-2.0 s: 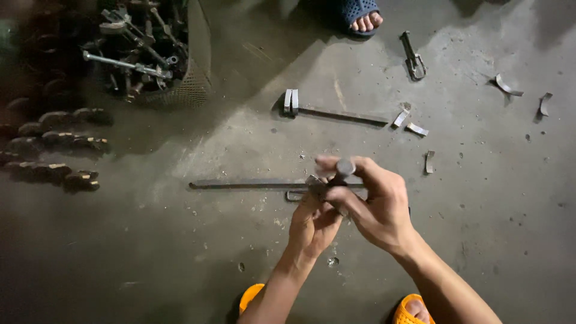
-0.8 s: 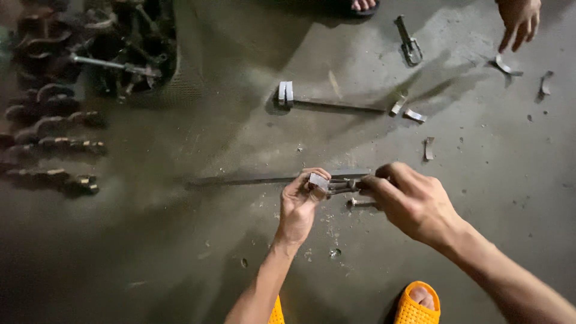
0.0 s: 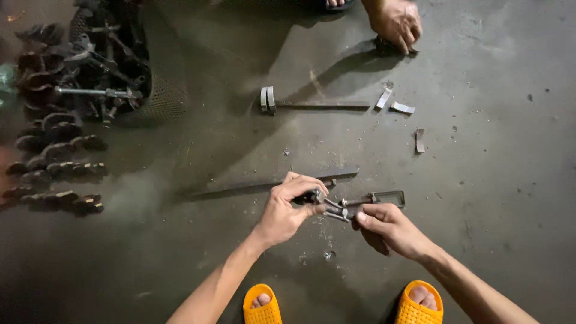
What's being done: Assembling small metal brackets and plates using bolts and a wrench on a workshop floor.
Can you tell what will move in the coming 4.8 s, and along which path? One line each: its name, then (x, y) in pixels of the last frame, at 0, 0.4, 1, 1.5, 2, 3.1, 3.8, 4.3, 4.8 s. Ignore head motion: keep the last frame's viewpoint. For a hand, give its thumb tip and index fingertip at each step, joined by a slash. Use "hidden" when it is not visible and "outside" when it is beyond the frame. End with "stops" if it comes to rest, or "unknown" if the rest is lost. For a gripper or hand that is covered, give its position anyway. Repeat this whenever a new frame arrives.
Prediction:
curved metal bracket with bolt clamp attached: (331, 207) (330, 209) (327, 208) (324, 211) (327, 208) (329, 212) (317, 177) (330, 183) (330, 193)
left hand: (326, 209)/(323, 193) (328, 203)/(321, 193) (310, 212)/(309, 197) (313, 214)/(312, 193) (315, 212)/(312, 191) (322, 222)/(312, 193) (296, 187)/(308, 181) (303, 198)/(303, 186) (309, 196)/(315, 191)
right hand: (357, 217)/(359, 225) (354, 218)/(352, 234) (348, 219)/(345, 230) (345, 217)/(345, 236) (348, 220)/(349, 225) (356, 219)/(359, 224) (334, 170)/(336, 155) (326, 200)/(328, 188) (332, 195)/(336, 173)

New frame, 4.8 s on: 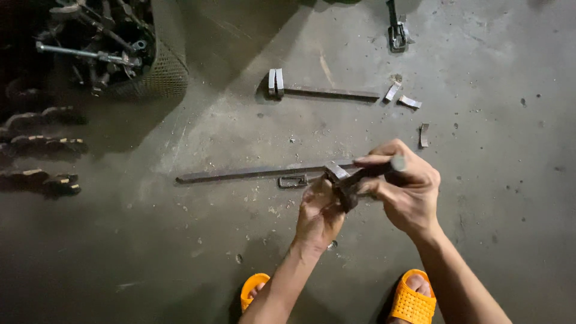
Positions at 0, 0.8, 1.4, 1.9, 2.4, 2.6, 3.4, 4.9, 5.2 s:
curved metal bracket with bolt clamp attached: (354, 180) (350, 170) (358, 170) (355, 170) (354, 170) (347, 168) (343, 208) stops
left hand: (327, 183)/(333, 178) (322, 184)/(325, 173) (336, 186)/(338, 179) (339, 186)/(340, 179) (338, 183)/(339, 181) (329, 178)/(333, 175) (334, 199)/(335, 196) (332, 208)/(331, 190) (330, 207)/(331, 190)
right hand: (361, 181)/(366, 158) (351, 190)/(352, 173) (359, 189)/(362, 175) (361, 188)/(362, 173) (359, 187)/(361, 173) (356, 181)/(356, 171) (365, 224)/(367, 204) (362, 223)/(373, 222) (359, 223)/(367, 229)

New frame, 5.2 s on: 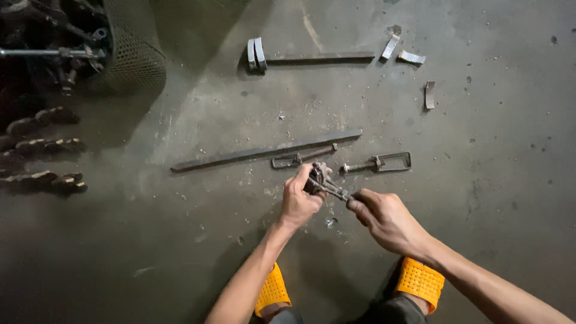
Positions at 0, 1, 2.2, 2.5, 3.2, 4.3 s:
curved metal bracket with bolt clamp attached: (331, 187) (322, 168) (323, 170) (323, 171) (321, 183) (325, 165)
left hand: (321, 187)/(321, 170) (310, 171)/(301, 148) (308, 177)/(300, 146) (313, 180)/(304, 149) (311, 195)/(302, 165) (306, 170)/(302, 136)
right hand: (351, 204)/(361, 209) (347, 179)/(354, 182) (347, 182)/(360, 187) (353, 182)/(364, 188) (343, 193)/(356, 195) (351, 171)/(350, 191)

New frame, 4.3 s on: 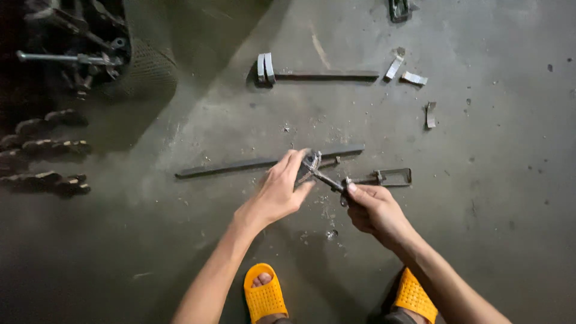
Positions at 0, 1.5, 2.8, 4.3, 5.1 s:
curved metal bracket with bolt clamp attached: (326, 178) (295, 189) (301, 194) (306, 203) (326, 202)
steel loop clamp with thick bolt: (379, 178) (384, 200) (502, 264) (393, 217) (403, 178)
left hand: (307, 182)/(304, 150) (289, 195)/(320, 194) (297, 204)/(330, 204) (307, 211)/(331, 213) (315, 210)/(306, 179)
right hand: (351, 186)/(350, 205) (401, 212)/(389, 195) (392, 220)/(385, 204) (379, 220)/(382, 212) (349, 214)/(358, 210)

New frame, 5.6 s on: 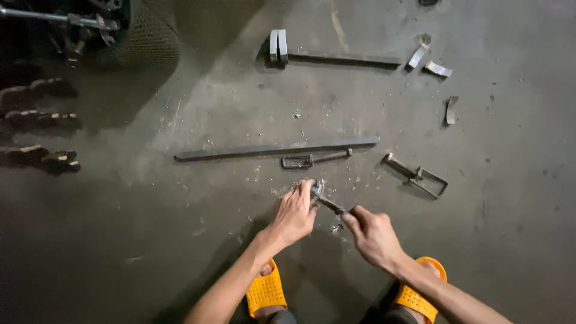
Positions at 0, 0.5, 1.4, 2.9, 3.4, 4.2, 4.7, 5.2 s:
curved metal bracket with bolt clamp attached: (328, 202) (255, 206) (321, 200) (338, 209) (330, 199) (306, 165) (265, 157) (305, 178)
steel loop clamp with thick bolt: (417, 176) (417, 176) (417, 176) (417, 176) (417, 176) (417, 176) (417, 176) (411, 199)
narrow steel loop clamp with bolt: (314, 160) (311, 162) (428, 186) (367, 216) (389, 224) (336, 203) (344, 182) (340, 188)
left hand: (315, 206)/(310, 180) (267, 209)/(259, 206) (324, 206)/(312, 194) (336, 218)/(333, 200) (321, 196)/(317, 181) (301, 182)/(314, 183) (258, 174)/(270, 187) (292, 196)/(301, 213)
right hand: (345, 215)/(351, 220) (330, 171)/(326, 158) (406, 191)/(392, 179) (355, 238)/(354, 229) (373, 234)/(366, 221) (323, 202)/(316, 203) (365, 189)/(368, 165) (408, 210)/(408, 193)

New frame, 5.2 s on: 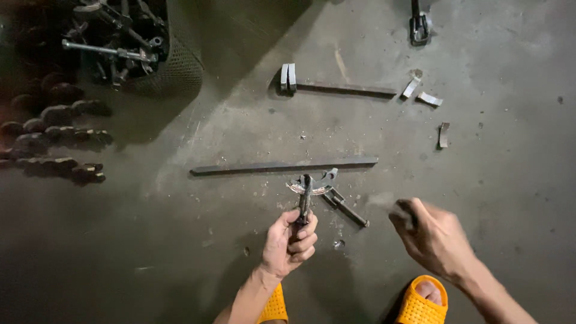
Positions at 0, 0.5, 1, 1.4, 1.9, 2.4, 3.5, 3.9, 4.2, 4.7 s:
curved metal bracket with bolt clamp attached: (307, 193) (311, 198) (332, 231) (329, 242) (332, 244) (329, 241) (312, 190) (277, 178) (274, 180) (310, 177)
steel loop clamp with thick bolt: (405, 214) (448, 226) (383, 213) (417, 224) (478, 234) (430, 231) (395, 210) (390, 209) (395, 223) (395, 223)
left hand: (294, 209)/(302, 225) (301, 210)/(302, 236) (316, 228)/(297, 248) (322, 239)/(300, 253) (322, 241)/(303, 255) (322, 240)/(300, 253) (296, 213)/(294, 196) (281, 196)/(285, 185) (285, 200)/(290, 191) (324, 193)/(321, 190)
right hand: (403, 226)/(403, 210) (416, 207)/(415, 194) (404, 204)/(396, 188) (427, 224)/(411, 201) (428, 227)/(415, 211) (433, 236)/(419, 208) (385, 215)/(393, 199) (389, 212)/(395, 192) (351, 211)/(356, 200) (329, 198)/(330, 195)

